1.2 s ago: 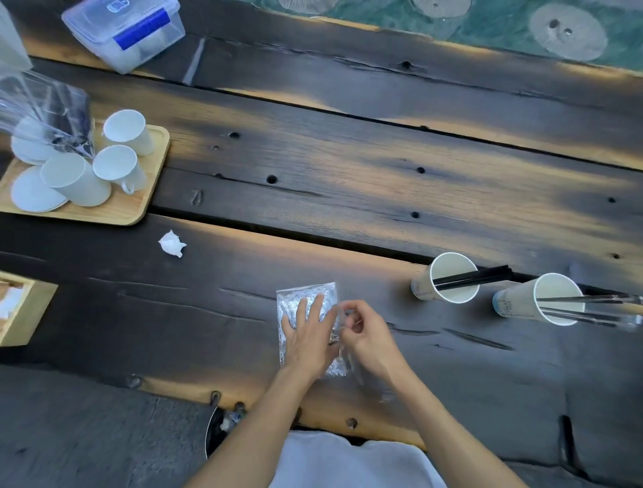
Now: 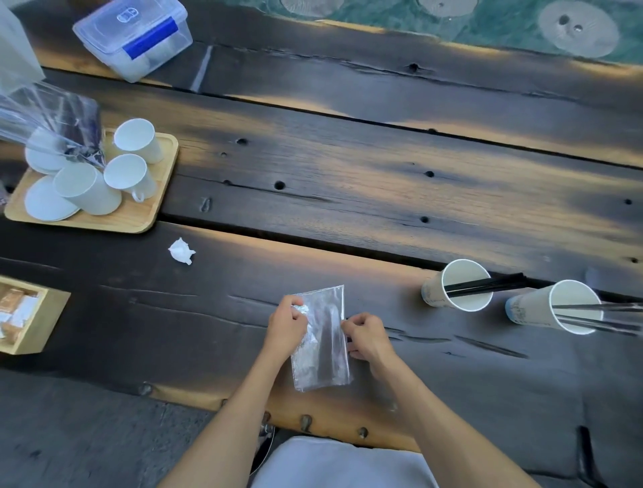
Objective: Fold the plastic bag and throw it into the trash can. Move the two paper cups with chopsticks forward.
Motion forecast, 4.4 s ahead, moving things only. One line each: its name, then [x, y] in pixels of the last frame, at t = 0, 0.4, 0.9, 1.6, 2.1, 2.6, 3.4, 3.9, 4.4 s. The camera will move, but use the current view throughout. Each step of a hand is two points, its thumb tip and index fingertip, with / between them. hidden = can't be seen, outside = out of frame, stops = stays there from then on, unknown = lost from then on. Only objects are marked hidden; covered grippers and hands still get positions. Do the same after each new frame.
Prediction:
clear folded plastic bag: [320, 337] [326, 339] [317, 352] [241, 447] outside [246, 481] [234, 446] [234, 446] hidden
left hand: [297, 318]/[302, 306] [289, 322]/[286, 307] [287, 328]/[288, 329] outside outside outside outside outside [340, 389]/[246, 326]
right hand: [344, 324]/[347, 328] [335, 329]/[341, 320] [340, 333]/[341, 334] [290, 446]/[284, 434] outside [261, 457]/[259, 457] [224, 458]/[219, 452] outside/[29, 445] [356, 363]/[399, 271]

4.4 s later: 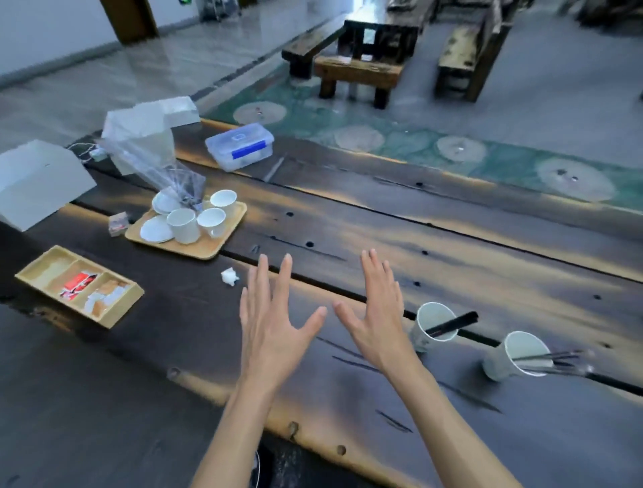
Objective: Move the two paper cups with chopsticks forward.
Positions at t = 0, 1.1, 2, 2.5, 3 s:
paper cup with black chopsticks: [433, 327] [433, 327] [431, 302] [448, 230] [444, 215]
paper cup with wrapped chopsticks: [517, 357] [517, 357] [517, 327] [518, 246] [508, 235]
left hand: [324, 307]/[283, 255] [448, 358]/[408, 322] [458, 317]/[435, 290] [467, 242]/[454, 218] [462, 224]/[449, 202]
right hand: [335, 297]/[364, 249] [518, 391]/[540, 387] [502, 329]/[519, 318] [504, 249]/[527, 239] [495, 233]/[517, 226]

